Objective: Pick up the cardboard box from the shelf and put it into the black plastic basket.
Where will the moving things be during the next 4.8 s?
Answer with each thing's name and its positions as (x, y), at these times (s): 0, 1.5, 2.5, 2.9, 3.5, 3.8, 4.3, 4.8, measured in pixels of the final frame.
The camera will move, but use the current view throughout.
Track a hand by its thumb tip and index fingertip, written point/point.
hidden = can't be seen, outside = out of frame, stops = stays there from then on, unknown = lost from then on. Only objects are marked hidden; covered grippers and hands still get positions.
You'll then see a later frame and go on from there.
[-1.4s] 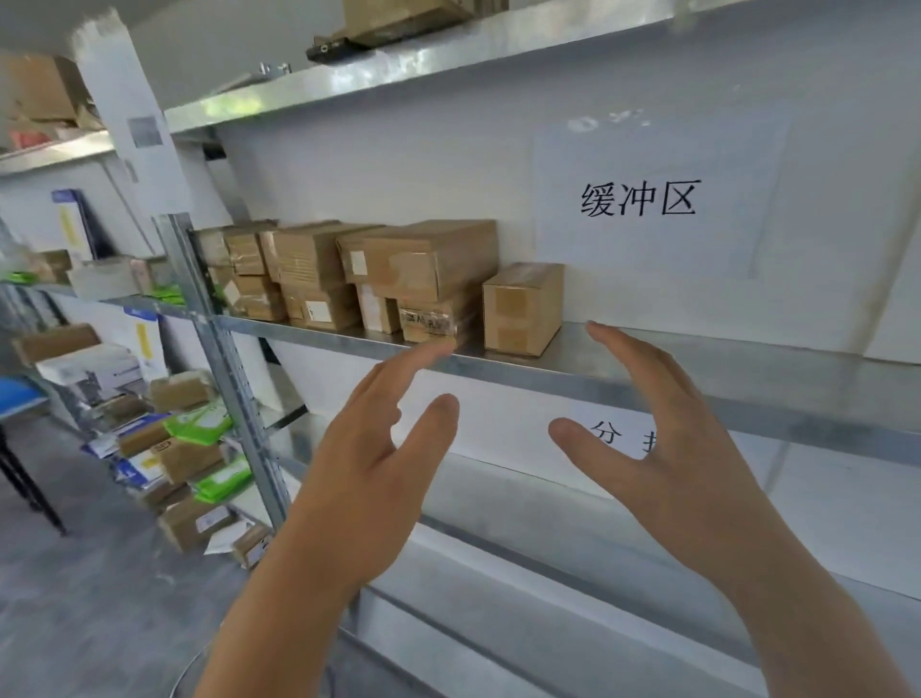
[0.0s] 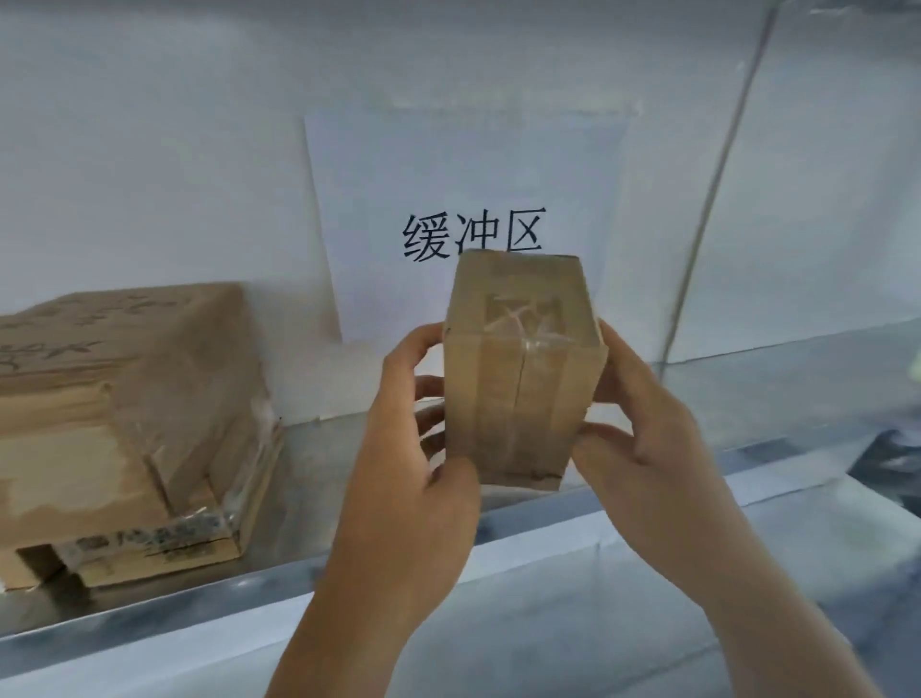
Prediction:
small cardboard box with pink note and K20 label: (521, 367) outside hidden outside outside outside stops
left hand: (474, 430)/(480, 336) outside outside outside outside outside outside outside
right hand: (573, 444)/(554, 335) outside unknown

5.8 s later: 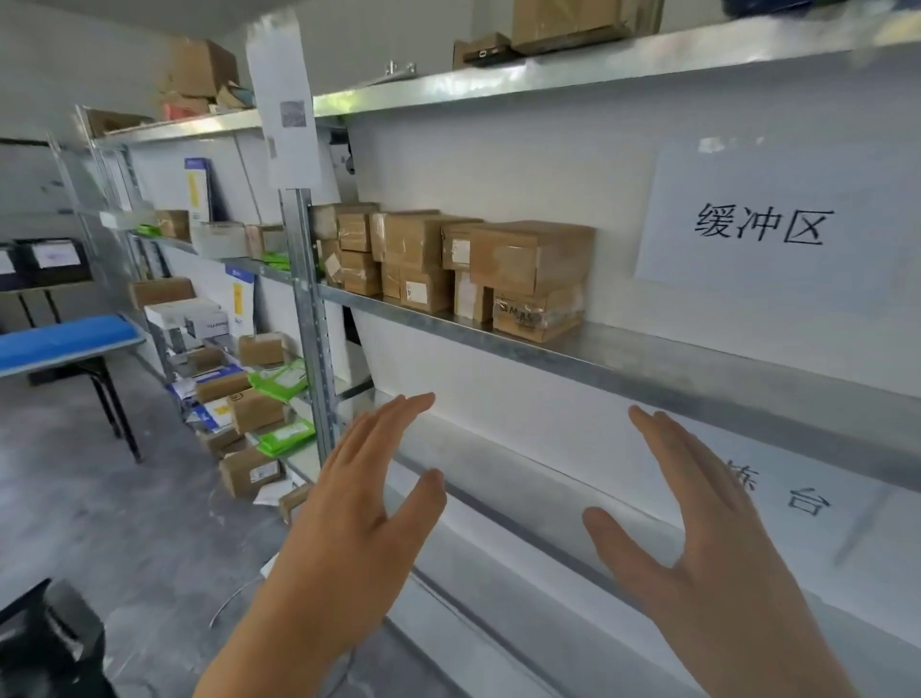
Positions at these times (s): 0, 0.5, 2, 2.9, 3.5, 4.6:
larger cardboard box with light blue note: (532, 256) (532, 256) (853, 336) hidden hidden hidden
left hand: (443, 466)/(439, 378) (478, 272)/(472, 233) (718, 310)/(724, 295) unknown
right hand: (584, 510)/(628, 395) (551, 281)/(574, 249) (900, 347)/(873, 362) unknown

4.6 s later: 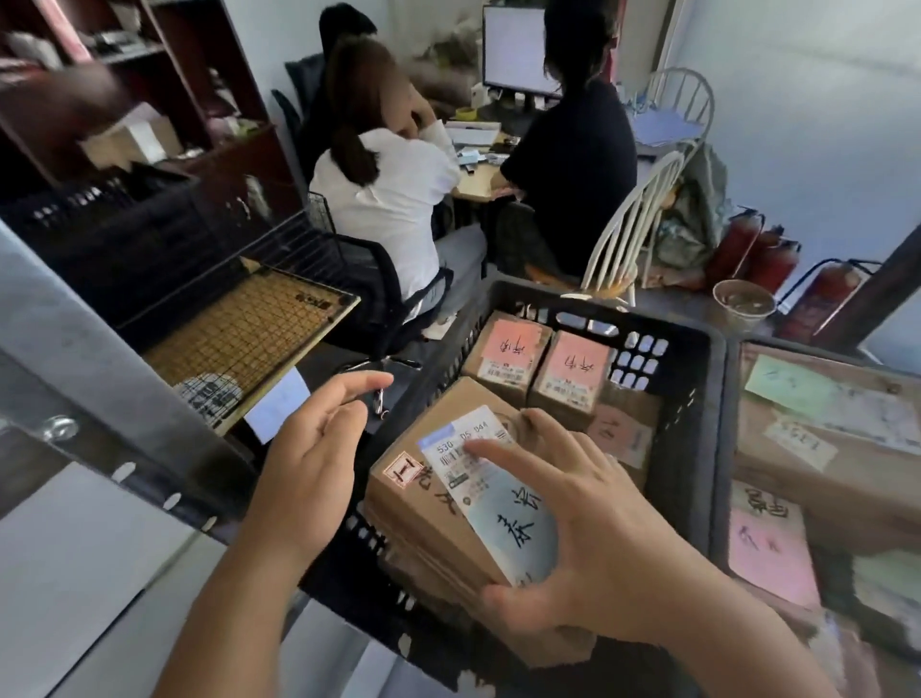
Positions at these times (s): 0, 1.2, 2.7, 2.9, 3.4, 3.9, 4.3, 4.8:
larger cardboard box with light blue note: (482, 511) outside hidden hidden hidden hidden hidden hidden
left hand: (352, 401)/(392, 378) (854, 457)/(882, 424) (608, 385)/(619, 232) (290, 516)/(271, 318) unknown
right hand: (475, 602)/(462, 428) outside (878, 454)/outside (650, 634)/(808, 297) unknown

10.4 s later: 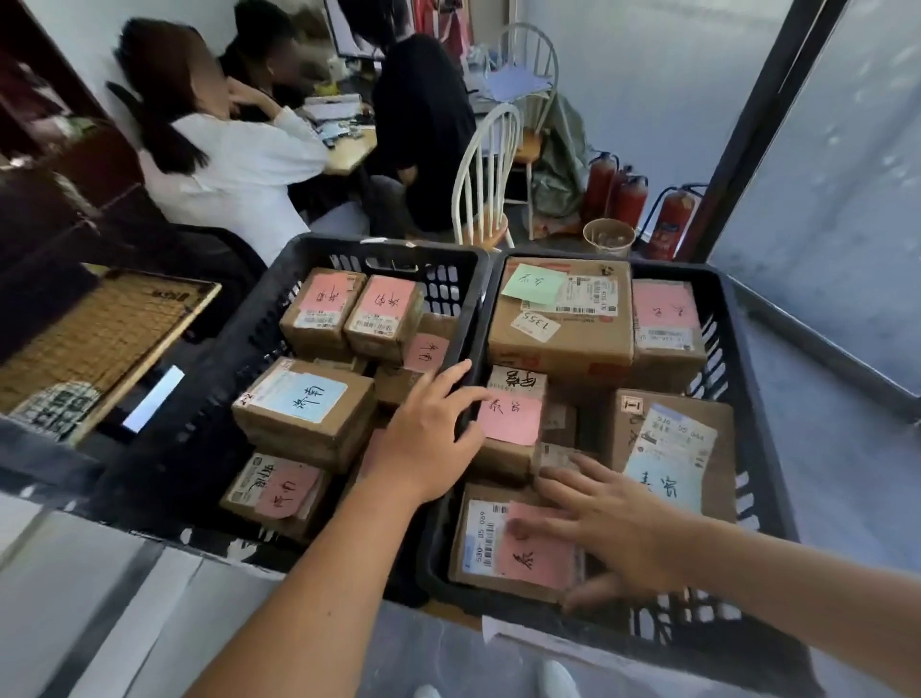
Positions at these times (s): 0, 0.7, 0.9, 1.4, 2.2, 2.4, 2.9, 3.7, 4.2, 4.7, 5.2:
left hand: (476, 420)/(494, 390) outside unknown
right hand: (551, 592)/(510, 510) outside unknown

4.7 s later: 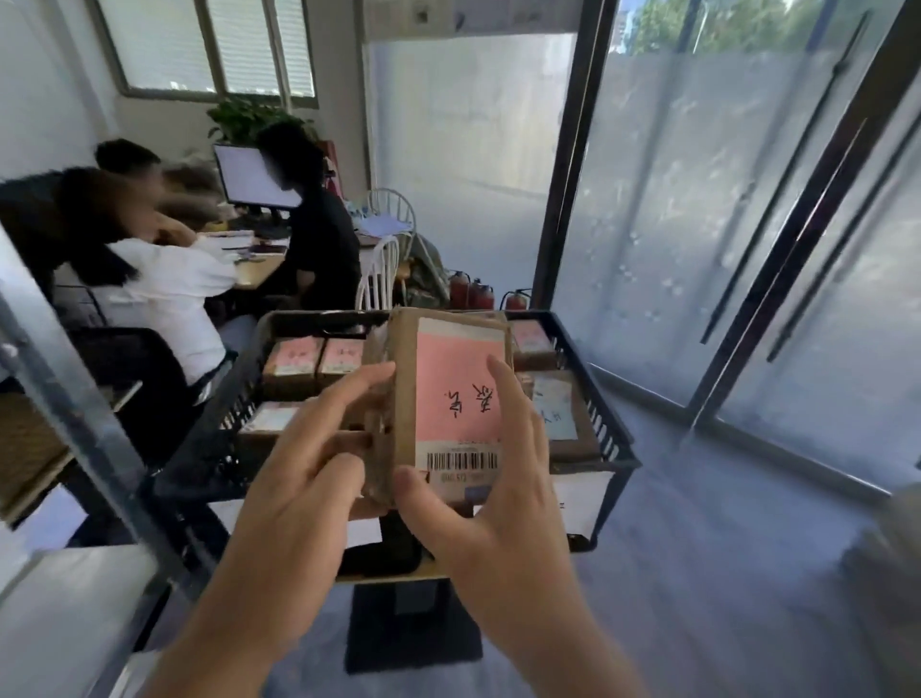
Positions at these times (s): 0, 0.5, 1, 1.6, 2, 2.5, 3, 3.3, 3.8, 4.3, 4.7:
small cardboard box with pink note and white end sticker: (446, 410) (568, 342) (507, 360) (500, 360) (510, 341) (534, 302) (536, 301) (554, 279) hidden hidden hidden
left hand: (349, 447)/(406, 368) (456, 334)/(480, 295) (437, 351)/(455, 324) (467, 372)/(475, 354) (475, 394)/(477, 374) (471, 383)/(479, 371) (464, 364)/(474, 353) (448, 320)/(442, 312) (252, 420)/(165, 380) unknown
right hand: (397, 488)/(483, 355) (541, 362)/(567, 331) (483, 370)/(505, 351) (477, 369)/(506, 355) (489, 356)/(516, 336) (513, 314)/(540, 297) (510, 307)/(537, 292) (489, 283)/(499, 252) (274, 427)/(242, 303) unknown

